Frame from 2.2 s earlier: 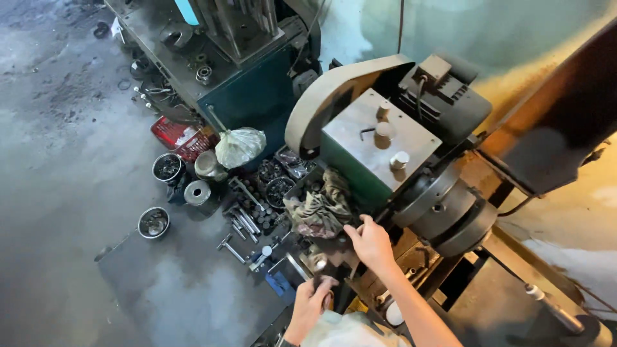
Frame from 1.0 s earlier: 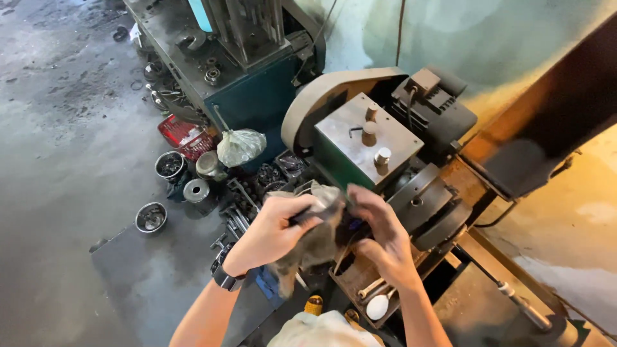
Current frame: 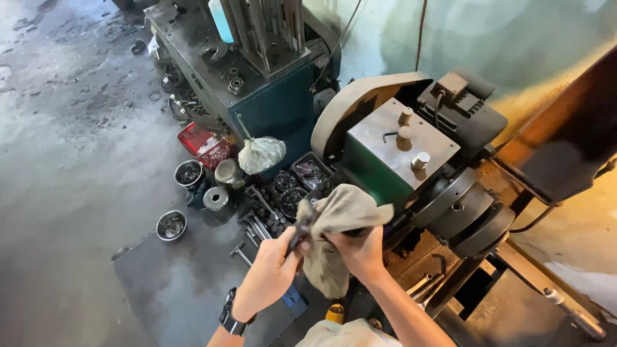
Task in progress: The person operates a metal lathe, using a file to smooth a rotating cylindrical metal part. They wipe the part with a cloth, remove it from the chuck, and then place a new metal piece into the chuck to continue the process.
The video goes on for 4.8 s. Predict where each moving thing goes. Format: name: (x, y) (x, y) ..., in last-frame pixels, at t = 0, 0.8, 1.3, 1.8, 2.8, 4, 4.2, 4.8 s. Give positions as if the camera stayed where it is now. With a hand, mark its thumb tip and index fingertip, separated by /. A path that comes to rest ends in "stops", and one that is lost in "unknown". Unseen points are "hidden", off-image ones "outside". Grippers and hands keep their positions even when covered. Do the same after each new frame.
dirty grey-beige rag: (337, 231) (305, 278) (326, 216) (312, 278) (344, 199) stops
dark steel connecting rod: (300, 231) (296, 233) (295, 234) (300, 238) (309, 244) (452, 267) (459, 271) (455, 285)
shiny steel cylindrical pin: (420, 161) (420, 161) (420, 161) (420, 161) (419, 149) (461, 272) (461, 275) (465, 286)
needle roller bearing cage: (417, 165) (417, 165) (417, 165) (417, 165) hidden (448, 267) (448, 271) (451, 282)
left hand: (307, 245)/(307, 243) (294, 248)/(296, 241) (290, 258)/(288, 251) unknown
right hand: (329, 230)/(346, 208) (308, 274)/(301, 263) (305, 231)/(305, 225) (330, 272)/(334, 250) (407, 165)/(416, 140) (451, 281)/(453, 265) (450, 283)/(455, 268) (451, 293)/(454, 280)

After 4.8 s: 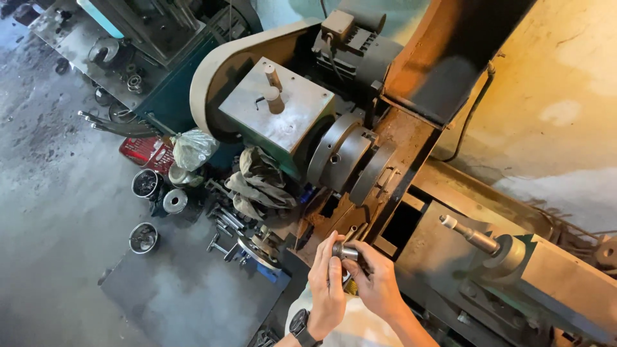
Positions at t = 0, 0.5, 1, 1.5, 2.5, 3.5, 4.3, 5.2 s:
dark steel connecting rod: (336, 254) (353, 251) (357, 256) (360, 259) (365, 262) (364, 266) (371, 264) (362, 263)
shiny steel cylindrical pin: (348, 253) (368, 253) (370, 258) (374, 261) (369, 251) (376, 259) (378, 257) (372, 254)
left hand: (333, 256)/(336, 232) (355, 257)/(354, 235) (359, 263)/(356, 243) (362, 266)/(357, 248) (366, 267)/(360, 252) (365, 267)/(364, 248) (374, 275)/(373, 263) (365, 270)/(361, 253)
right hand: (344, 260)/(347, 247) (393, 237)/(369, 228) (385, 233)/(363, 240) (396, 239)/(370, 243) (395, 238)/(376, 247) (390, 232)/(379, 246) (408, 239)/(391, 254) (398, 232)/(380, 242)

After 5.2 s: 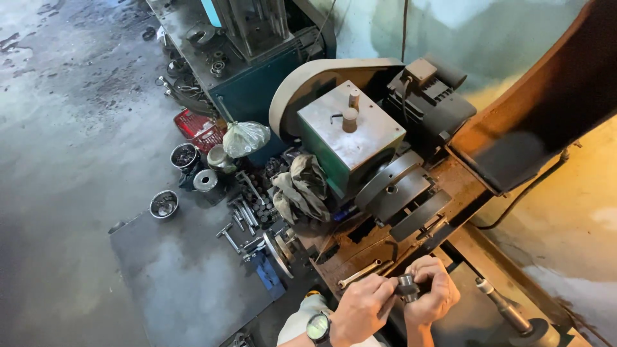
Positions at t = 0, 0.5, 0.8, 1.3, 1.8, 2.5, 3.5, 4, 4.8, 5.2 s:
dark steel connecting rod: (395, 293) (381, 288) (386, 294) (390, 319) (403, 293) (392, 284) (401, 277) (394, 287) (379, 289) (374, 292)
shiny steel cylindrical pin: (408, 287) (393, 282) (404, 299) (382, 333) (416, 275) (395, 272) (390, 287) (394, 278) (378, 278) (370, 282)
left hand: (395, 301)/(397, 284) (375, 299)/(377, 290) (376, 300)/(367, 289) (396, 319)/(392, 305) (398, 284)/(413, 312) (391, 292)/(394, 267) (382, 274)/(393, 233) (372, 289)/(374, 249) (384, 309)/(386, 241) (374, 292)/(374, 236)
right hand: (442, 275)/(417, 280) (389, 299)/(396, 263) (384, 312)/(388, 279) (387, 344)/(381, 321) (439, 289)/(401, 254) (420, 267)/(403, 280) (418, 280)/(402, 291) (417, 271)/(406, 285) (396, 266)/(388, 286) (392, 267)/(379, 282)

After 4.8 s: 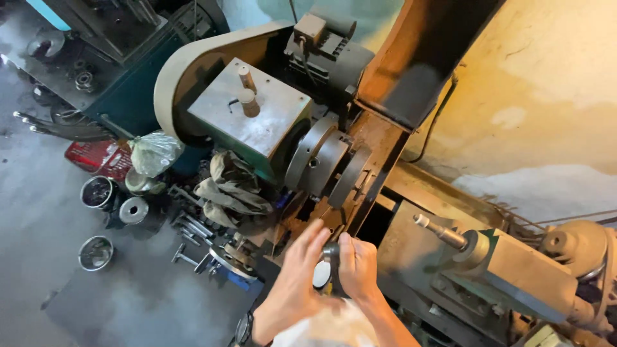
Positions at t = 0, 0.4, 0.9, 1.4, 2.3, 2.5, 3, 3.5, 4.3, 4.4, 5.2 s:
dark steel connecting rod: (334, 262) (329, 267) (327, 242) (338, 283) (320, 249) (349, 277) (337, 268) (336, 268) (331, 284) (329, 282) (324, 285)
shiny steel cylindrical pin: (330, 253) (323, 259) (324, 262) (328, 250) (316, 273) (337, 247) (339, 250) (338, 260) (344, 268) (345, 264) (339, 262)
left hand: (338, 285)/(319, 221) (328, 269)/(310, 216) (329, 233)/(288, 187) (343, 288)/(317, 215) (316, 242)/(288, 192) (347, 289)/(317, 221) (338, 271)/(344, 271) (339, 265)/(339, 263) (327, 274)/(342, 281) (328, 273)/(341, 283) (317, 275)/(330, 292)
right hand: (342, 235)/(342, 255) (339, 238)/(333, 255) (340, 240)/(334, 260) (342, 236)/(338, 256) (336, 247)/(324, 264) (346, 237)/(342, 250) (361, 238)/(340, 243) (331, 266)/(328, 245) (347, 281)/(334, 258) (351, 277)/(337, 259) (352, 265)/(335, 256)

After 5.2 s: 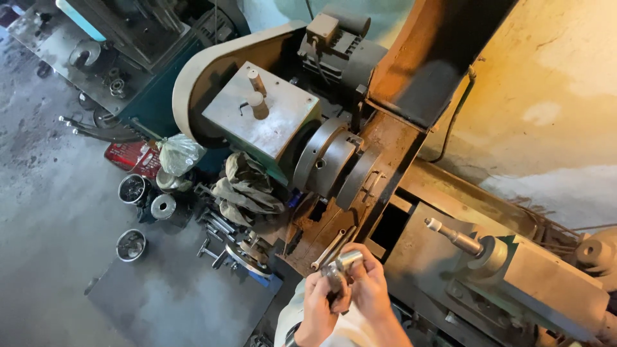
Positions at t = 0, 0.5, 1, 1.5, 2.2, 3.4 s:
dark steel connecting rod: (335, 281) (336, 252) (317, 244) (325, 249) (328, 255) (336, 255)
shiny steel cylindrical pin: (350, 259) (357, 271) (365, 260) (368, 254) (360, 252) (351, 251)
needle roller bearing cage: (334, 270) (331, 254) (329, 240) (337, 246) (351, 249) (342, 248)
left hand: (328, 272)/(340, 289) (324, 249)/(342, 244) (325, 247)/(326, 232) (332, 253)/(332, 234) (319, 248)/(330, 228) (335, 254)/(340, 230)
right hand: (363, 263)/(347, 253) (341, 261)/(342, 245) (349, 267)/(355, 243) (364, 263)/(364, 239) (356, 264)/(355, 243) (348, 260)/(349, 243)

